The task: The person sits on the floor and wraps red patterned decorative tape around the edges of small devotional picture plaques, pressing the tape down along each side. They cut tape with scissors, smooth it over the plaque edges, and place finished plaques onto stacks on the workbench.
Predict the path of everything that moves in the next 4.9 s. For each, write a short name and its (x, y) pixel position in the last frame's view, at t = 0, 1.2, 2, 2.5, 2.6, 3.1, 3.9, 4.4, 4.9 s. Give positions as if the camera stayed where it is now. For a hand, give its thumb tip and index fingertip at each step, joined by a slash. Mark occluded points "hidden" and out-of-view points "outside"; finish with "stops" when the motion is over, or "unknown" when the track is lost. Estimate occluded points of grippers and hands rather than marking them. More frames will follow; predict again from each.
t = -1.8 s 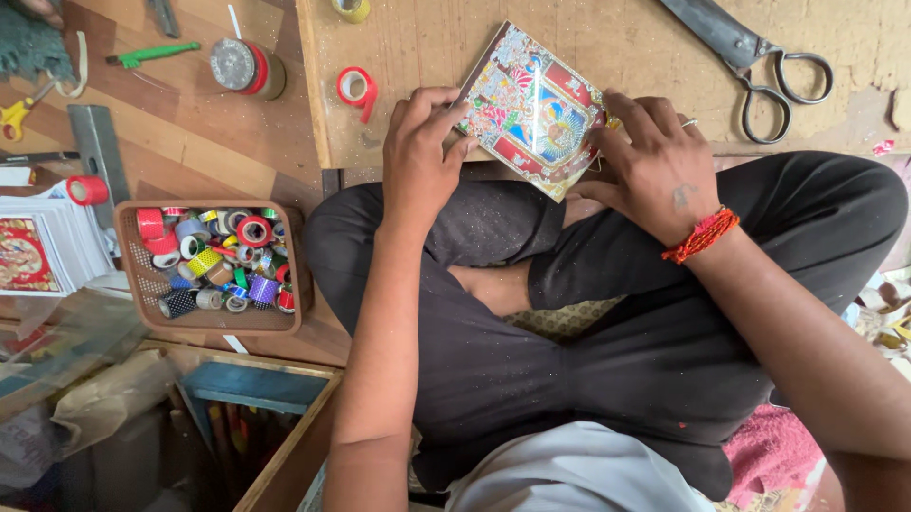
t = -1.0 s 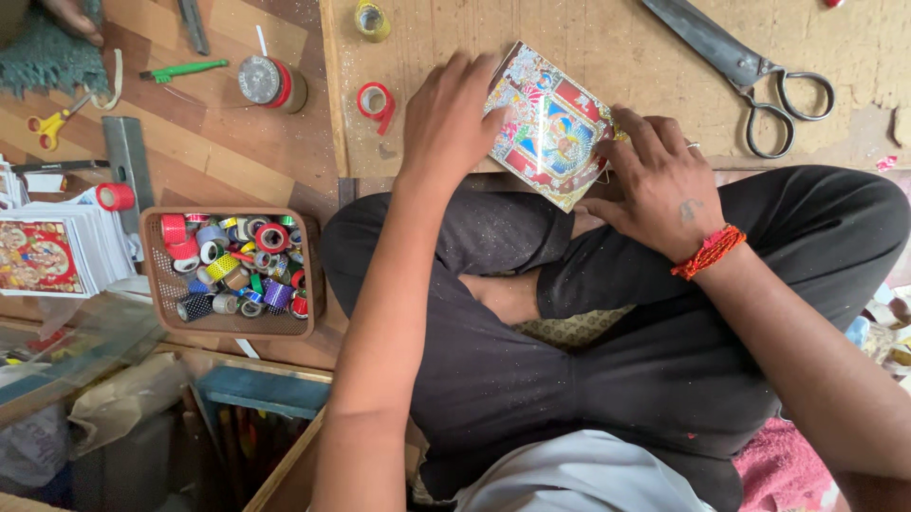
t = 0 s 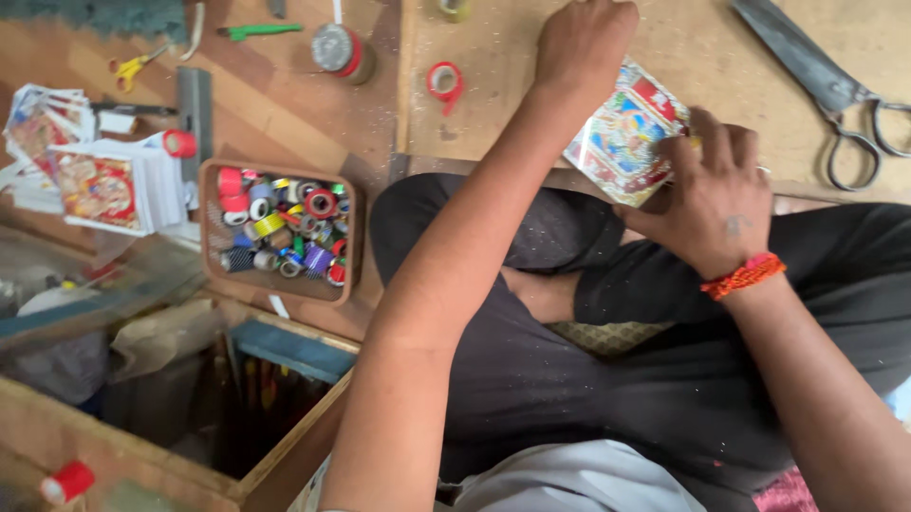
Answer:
devotional picture plaque: (629, 135) (618, 126) (618, 126) (618, 126) (618, 126) (618, 126) (618, 126) (607, 132) (614, 126)
red dotted tape roll: (444, 80) (641, 225) (641, 241) (637, 246) (634, 247) (641, 238) (625, 209) (604, 214) (585, 218)
right hand: (627, 210)/(664, 150) (626, 229)/(649, 220) (632, 253)/(634, 226) (629, 260)/(627, 229) (625, 264)/(621, 231) (634, 254)/(625, 218) (622, 207)/(631, 193) (639, 213)/(627, 163) (633, 213)/(626, 160)

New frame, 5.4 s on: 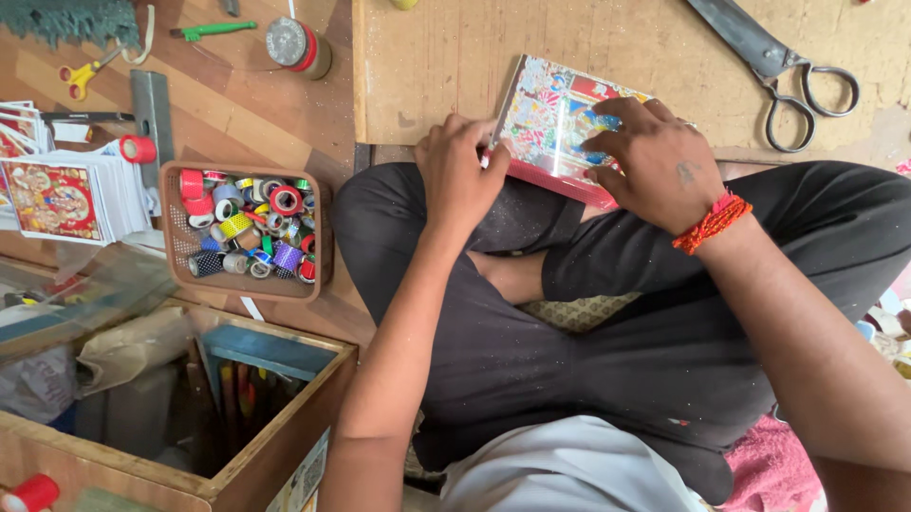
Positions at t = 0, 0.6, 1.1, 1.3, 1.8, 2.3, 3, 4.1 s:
devotional picture plaque: (576, 131) (579, 129) (577, 123) (580, 120) (595, 123) (585, 122) (581, 128) (600, 202)
red dotted tape roll: (532, 202) (591, 200) hidden hidden hidden hidden hidden (564, 145)
left hand: (506, 145)/(498, 125) (518, 176)/(523, 129) (492, 157)/(524, 129) (493, 157)/(525, 129) (495, 164)/(517, 147) (504, 152)/(523, 129) (493, 168)/(517, 129) (548, 146)/(568, 159)
right hand: (592, 172)/(589, 151) (597, 199)/(591, 154) (579, 188)/(581, 136) (570, 186)/(561, 130) (515, 144)/(515, 53) (599, 203)/(564, 123) (595, 157)/(578, 150) (612, 228)/(627, 198)

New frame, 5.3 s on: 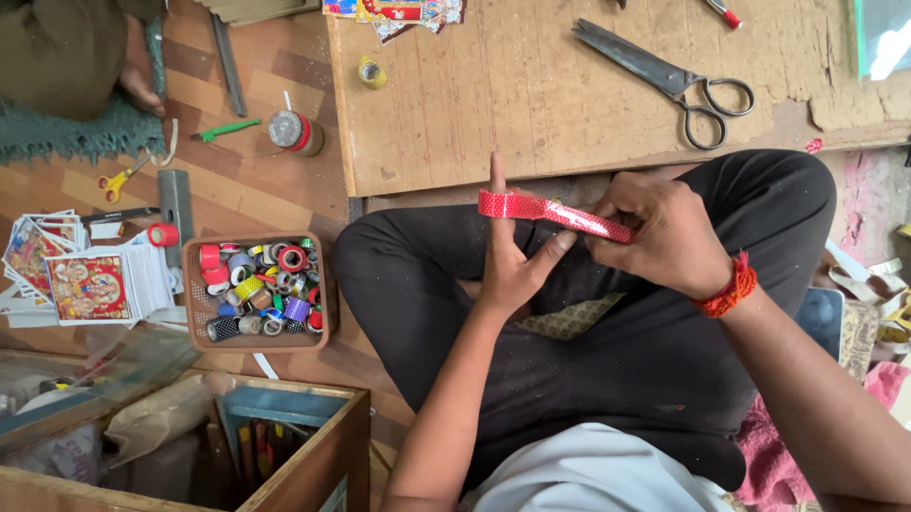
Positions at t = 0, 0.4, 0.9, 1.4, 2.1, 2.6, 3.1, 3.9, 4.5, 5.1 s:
devotional picture plaque: (576, 223) (613, 232) (597, 232) (574, 226) (582, 266) (596, 267) (574, 261) (615, 259) (575, 209) (563, 209)
red dotted tape roll: (497, 205) (501, 202) (485, 209) (470, 203) (479, 216) (484, 229) (515, 221) (470, 201) (490, 143) (504, 132)
left hand: (572, 238)/(491, 158) (572, 231)/(499, 155) (564, 235)/(481, 162) (543, 224)/(466, 160) (538, 257)/(484, 170) (540, 258)/(489, 188) (595, 287)/(530, 173) (539, 212)/(474, 137) (544, 157)/(489, 96) (552, 153)/(509, 94)
right hand: (594, 238)/(599, 211) (562, 233)/(560, 197) (582, 233)/(569, 212) (637, 242)/(654, 228) (670, 302)/(690, 290) (673, 272)/(754, 295) (585, 277)/(601, 254) (617, 263)/(647, 231) (600, 211)/(617, 171) (635, 212)/(625, 168)

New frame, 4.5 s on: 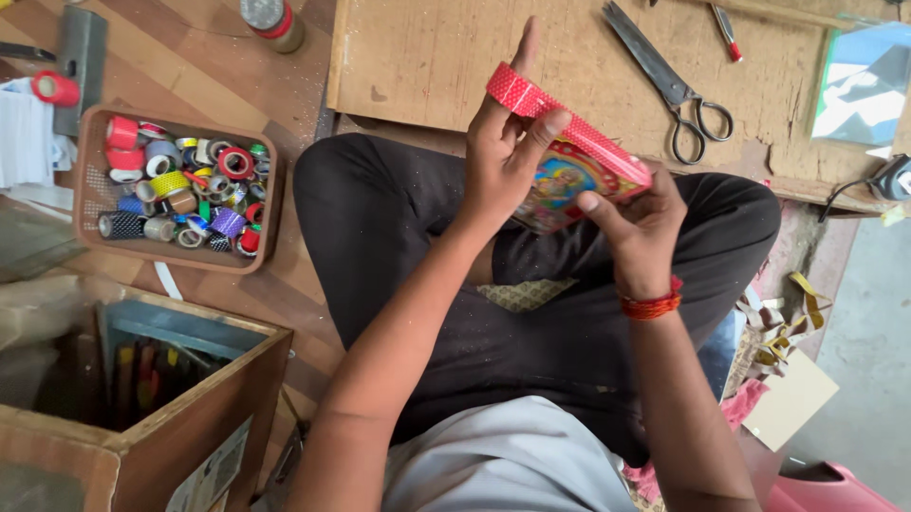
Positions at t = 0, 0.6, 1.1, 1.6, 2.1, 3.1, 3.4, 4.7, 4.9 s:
devotional picture plaque: (572, 182) (551, 183) (552, 186) (546, 195) (535, 190) (547, 208) (540, 210) stops
red dotted tape roll: (512, 88) (518, 87) (514, 87) (496, 104) (478, 111) (465, 140) (468, 148) stops
narrow clear glass strip: hidden hidden hidden hidden hidden (694, 226) (664, 199) (639, 187) (644, 188)
left hand: (564, 118)/(525, 38) (561, 122)/(533, 49) (551, 115)/(535, 49) (551, 142)/(515, 60) (537, 135)/(492, 64) (527, 174)/(474, 96) (530, 180)/(482, 101) stops
right hand: (592, 191)/(615, 157) (615, 203)/(616, 160) (548, 141)/(550, 106) (566, 179)/(568, 156) (590, 219)/(582, 185) (612, 227)/(620, 230) (591, 202)/(596, 204) (569, 191)/(580, 192) (576, 185)/(587, 188)

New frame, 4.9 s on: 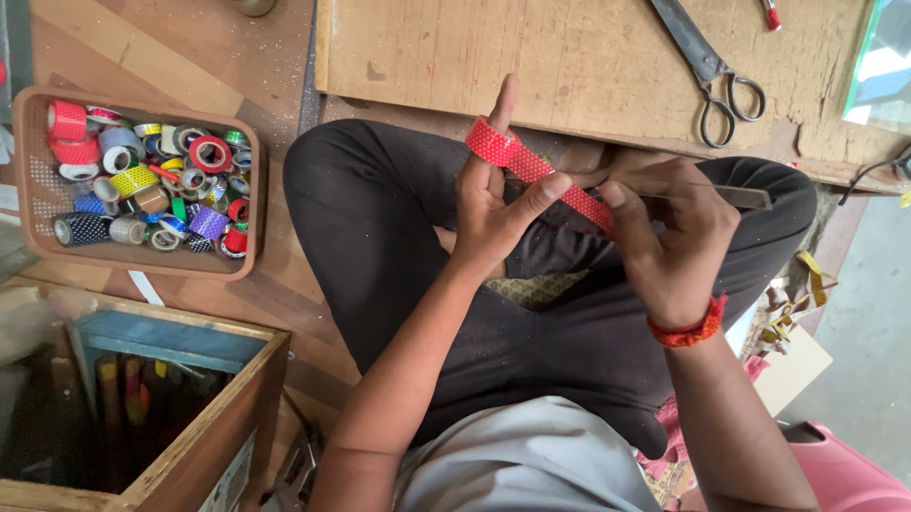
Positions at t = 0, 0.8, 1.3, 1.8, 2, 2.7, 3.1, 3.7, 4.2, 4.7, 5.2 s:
devotional picture plaque: (562, 208) (567, 205) (575, 200) (564, 192) (561, 194) (558, 191) (561, 189) (570, 197) (574, 197) (560, 212) (568, 214)
red dotted tape roll: (491, 141) (490, 139) (491, 135) (479, 133) (473, 134) (478, 141) (488, 149) (494, 149) (496, 147) (469, 167) (474, 161)
narrow clear glass strip: (695, 193) (720, 214) (601, 353) stops
left hand: (564, 181)/(507, 87) (563, 178)/(508, 87) (568, 160)/(503, 82) (553, 160)/(488, 82) (542, 156)/(481, 79) (542, 159)/(484, 90) (553, 198)/(486, 95) (554, 200)/(497, 94) (558, 193)/(499, 98) (529, 214)/(479, 114) (535, 216)/(482, 115)
right hand: (610, 184)/(621, 186) (621, 216)/(630, 217) (633, 310)/(632, 289) (586, 215)/(598, 191) (579, 224)/(590, 197) (572, 211)/(576, 183) (556, 210)/(558, 167) (564, 209)/(575, 181) (590, 215)/(607, 198) (585, 243)/(610, 223) (611, 245)/(627, 250)

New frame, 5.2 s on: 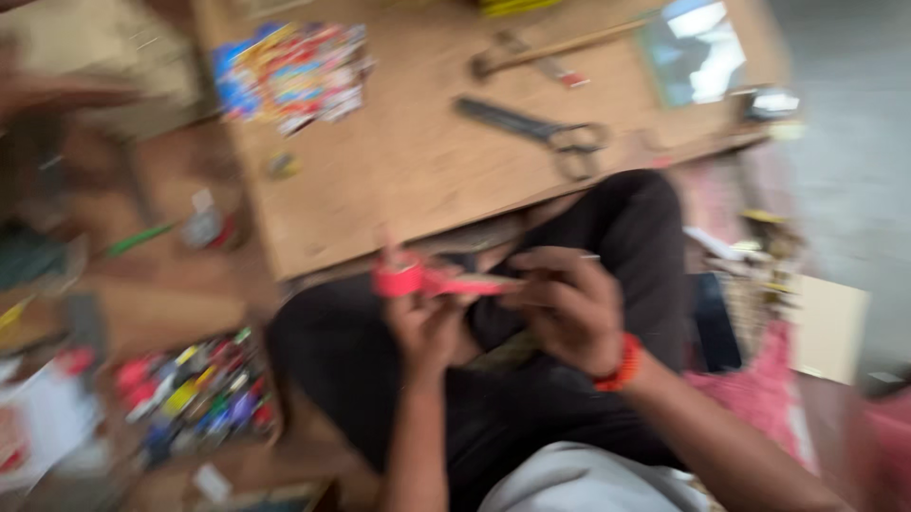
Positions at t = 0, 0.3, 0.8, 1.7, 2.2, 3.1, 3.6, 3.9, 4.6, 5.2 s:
devotional picture plaque: (477, 284) (486, 288) (471, 290) (471, 273) (451, 253) (489, 250) stops
red dotted tape roll: (399, 277) (389, 279) (382, 283) (413, 244) (365, 212) (372, 219) (376, 226) (379, 226) (377, 227) (378, 219)
left hand: (458, 296)/(396, 242) (463, 305)/(376, 234) (452, 306)/(373, 242) (468, 277)/(424, 208) (388, 218)/(374, 193) (422, 217)/(366, 192) (423, 216)/(359, 195) (421, 216)/(362, 193) stops
right hand: (511, 293)/(515, 293) (501, 298)/(527, 275) (494, 311)/(490, 290) (488, 293)/(487, 269) (514, 261)/(511, 250) (534, 247)/(539, 233) (538, 248)/(541, 231) (539, 246)/(543, 232) (553, 196)/(545, 208) (541, 232)/(514, 203)

